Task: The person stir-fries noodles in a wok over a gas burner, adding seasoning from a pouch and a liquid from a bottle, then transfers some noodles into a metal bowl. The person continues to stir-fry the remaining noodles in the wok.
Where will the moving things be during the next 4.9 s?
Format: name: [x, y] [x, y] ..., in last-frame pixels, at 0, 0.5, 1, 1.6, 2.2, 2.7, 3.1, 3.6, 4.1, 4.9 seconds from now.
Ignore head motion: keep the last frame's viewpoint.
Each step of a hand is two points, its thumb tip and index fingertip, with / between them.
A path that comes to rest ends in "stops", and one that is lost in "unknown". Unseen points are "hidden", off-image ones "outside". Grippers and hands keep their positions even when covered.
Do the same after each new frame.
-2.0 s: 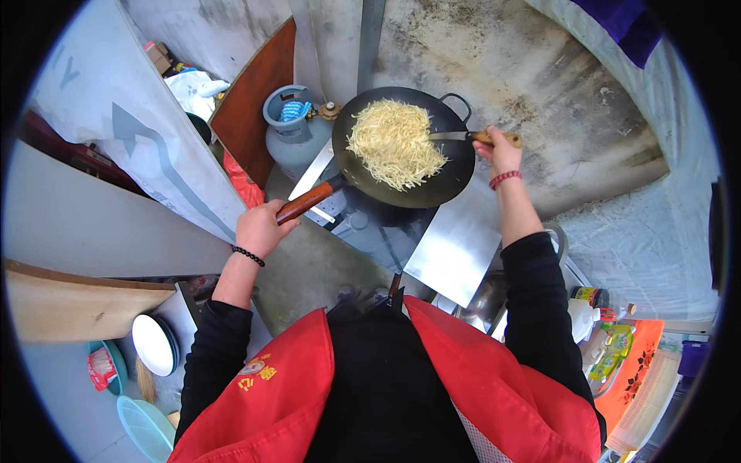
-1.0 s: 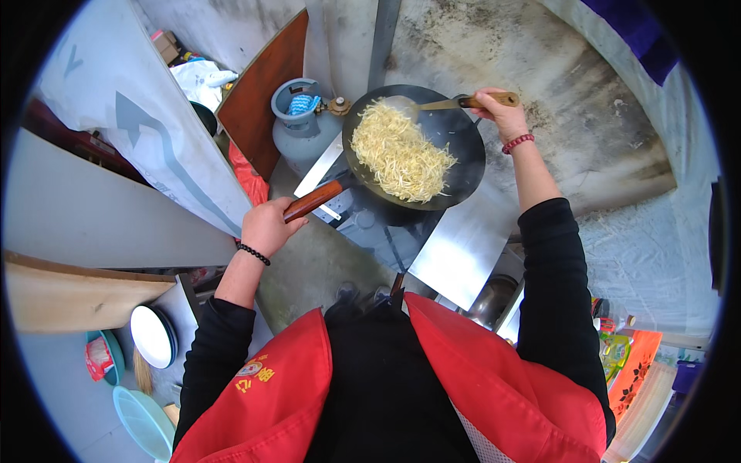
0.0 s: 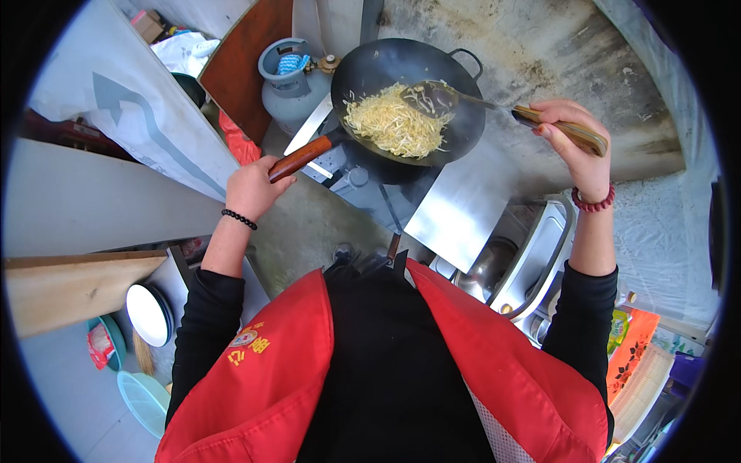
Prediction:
metal spatula with wooden handle: [498, 108] [491, 107] [457, 146] [450, 138] [472, 100] [447, 128] [449, 120] [439, 55] [473, 131] [489, 92]
pile of pale noodles: [396, 122] [399, 118] [399, 116] [400, 102] [392, 97] [396, 102] [400, 96] [399, 97] [406, 110] [404, 98]
right hand: [542, 128]/[543, 121] [515, 124]/[519, 118] [482, 180]/[483, 168] [459, 160]/[460, 153] [500, 92]/[497, 97] [465, 168]/[468, 158] [457, 147]/[459, 140] [460, 56]/[460, 51] [510, 160]/[507, 154] [517, 76]/[517, 82]

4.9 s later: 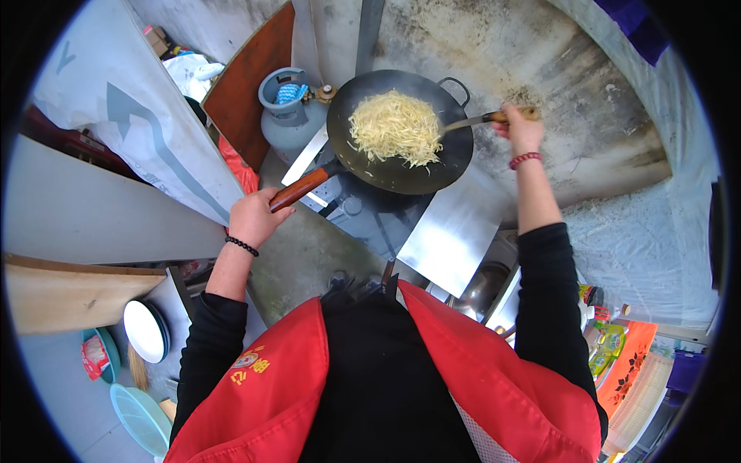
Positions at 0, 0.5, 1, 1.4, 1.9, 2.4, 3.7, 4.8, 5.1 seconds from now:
metal spatula with wooden handle: [477, 120] [456, 133] [424, 153] [421, 157] [454, 142] [462, 133] [457, 155] [431, 139] [439, 166]
right hand: [503, 104]/[503, 109] [470, 145]/[472, 138] [430, 183]/[429, 174] [427, 187]/[429, 180] [469, 161]/[471, 153] [484, 129]/[482, 127] [464, 177]/[464, 170] [443, 173]/[440, 164] [455, 203]/[455, 195]

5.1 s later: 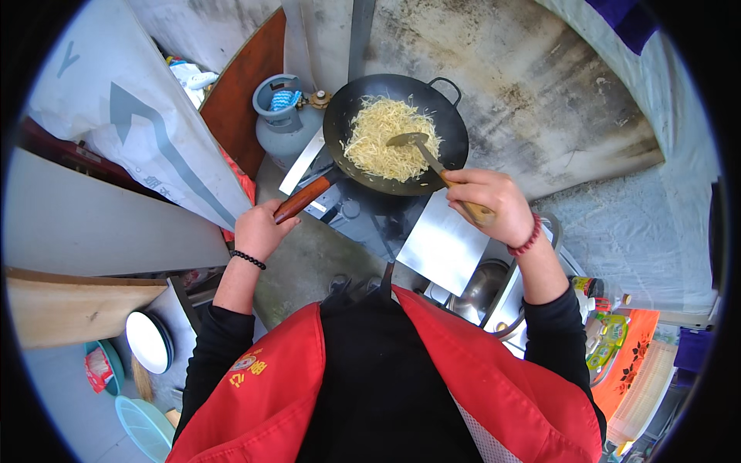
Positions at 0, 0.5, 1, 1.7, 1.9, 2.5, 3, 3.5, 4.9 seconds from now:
metal spatula with wooden handle: [435, 166] [413, 172] [417, 159] [460, 155] [448, 175] [435, 166] [431, 175] stops
right hand: [453, 201]/[452, 193] [427, 199]/[427, 192] [427, 187]/[427, 180] [464, 190]/[466, 182] [456, 198]/[459, 189] [439, 204]/[434, 192] [451, 237]/[446, 220] [541, 338]/[543, 336] [554, 382]/[552, 381]

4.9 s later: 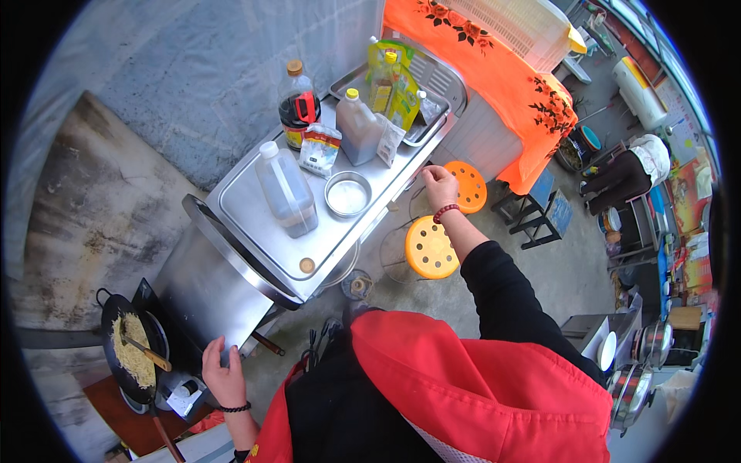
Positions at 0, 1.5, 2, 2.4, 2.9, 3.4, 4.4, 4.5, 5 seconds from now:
green and yellow seasoning pouch: [394, 88] [406, 155] [311, 318] [281, 390] [308, 398] [288, 366] [202, 358] [197, 359] [130, 304]
small white screw cap: [373, 41] [376, 78] [235, 351] [246, 428] [272, 454] [246, 433] [170, 415] [166, 417] [168, 430]
left hand: [232, 351]/[220, 340] [302, 292]/[275, 268] [265, 455]/[240, 439] outside outside outside/[226, 461] [157, 438]/[158, 431] [151, 438]/[158, 434] [154, 449]/[161, 444]
right hand: [424, 170]/[425, 170] [391, 122]/[384, 133] [253, 412]/[249, 406] outside outside [238, 440]/[242, 446] [201, 390]/[190, 379] [193, 389]/[185, 378] [123, 340]/[124, 327]

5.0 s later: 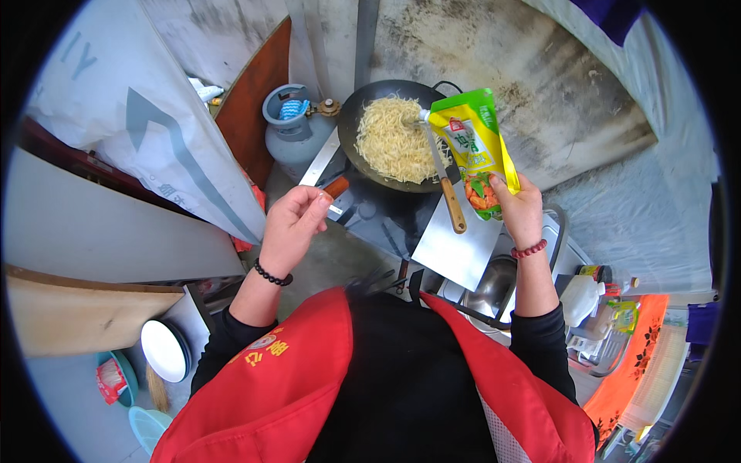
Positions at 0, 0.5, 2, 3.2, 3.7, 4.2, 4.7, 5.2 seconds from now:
green and yellow seasoning pouch: [475, 148] [461, 143] [462, 141] [468, 157] [486, 162] [480, 165] [475, 169] [491, 254]
small white screw cap: [324, 197] hidden [325, 204] [336, 204] [349, 205] [381, 212] [378, 211] [420, 200]
left hand: [325, 197]/[327, 203] [311, 199]/[312, 206] [328, 203]/[327, 205] [339, 206]/[339, 203] [354, 210]/[352, 202] [385, 221]/[385, 207] [381, 220]/[382, 205] [424, 199]/[429, 193]
right hand: [496, 176]/[500, 172] [483, 165]/[493, 167] [485, 161]/[495, 163] [489, 176]/[500, 180] [501, 191]/[503, 191] [492, 193]/[499, 194] [488, 198]/[493, 197] [494, 280]/[493, 276]

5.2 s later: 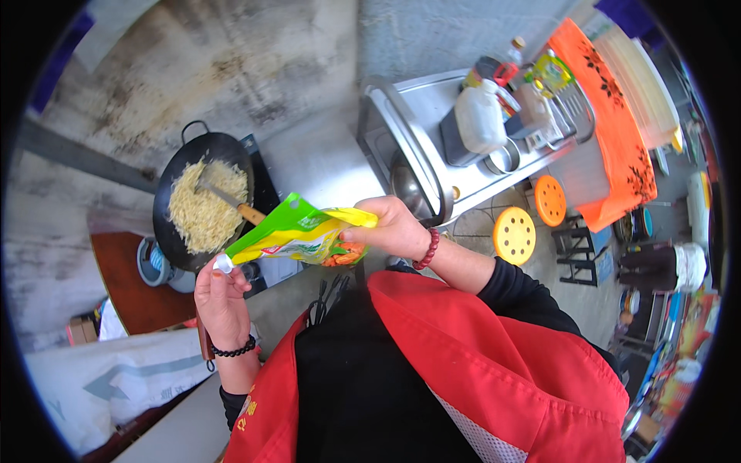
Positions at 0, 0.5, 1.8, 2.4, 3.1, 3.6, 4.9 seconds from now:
metal spatula with wooden handle: [235, 204] [235, 204] [235, 204] [235, 204] [235, 204] [235, 204] [190, 240]
pile of pale noodles: [206, 206] [206, 206] [206, 206] [206, 206] [206, 206] [206, 206] [185, 222]
green and yellow seasoning pouch: [301, 235] [388, 216] [482, 199] [487, 193] [454, 129] [441, 111] [441, 111]
small white screw cap: [222, 264] [307, 220] [453, 168] [470, 152] [435, 85] [439, 76] [439, 76]
left hand: [212, 272]/[221, 253] [317, 229]/[309, 200] [450, 167]/[449, 152] [471, 157]/[473, 142] [430, 160]/[427, 133] [332, 270]/[325, 257] [225, 325]/[207, 318]
right hand: [342, 237]/[342, 231] [421, 228]/[416, 225] [494, 210]/[491, 202] [486, 204]/[489, 186] [458, 137]/[458, 139] [456, 115]/[469, 89] [218, 248]/[206, 246]

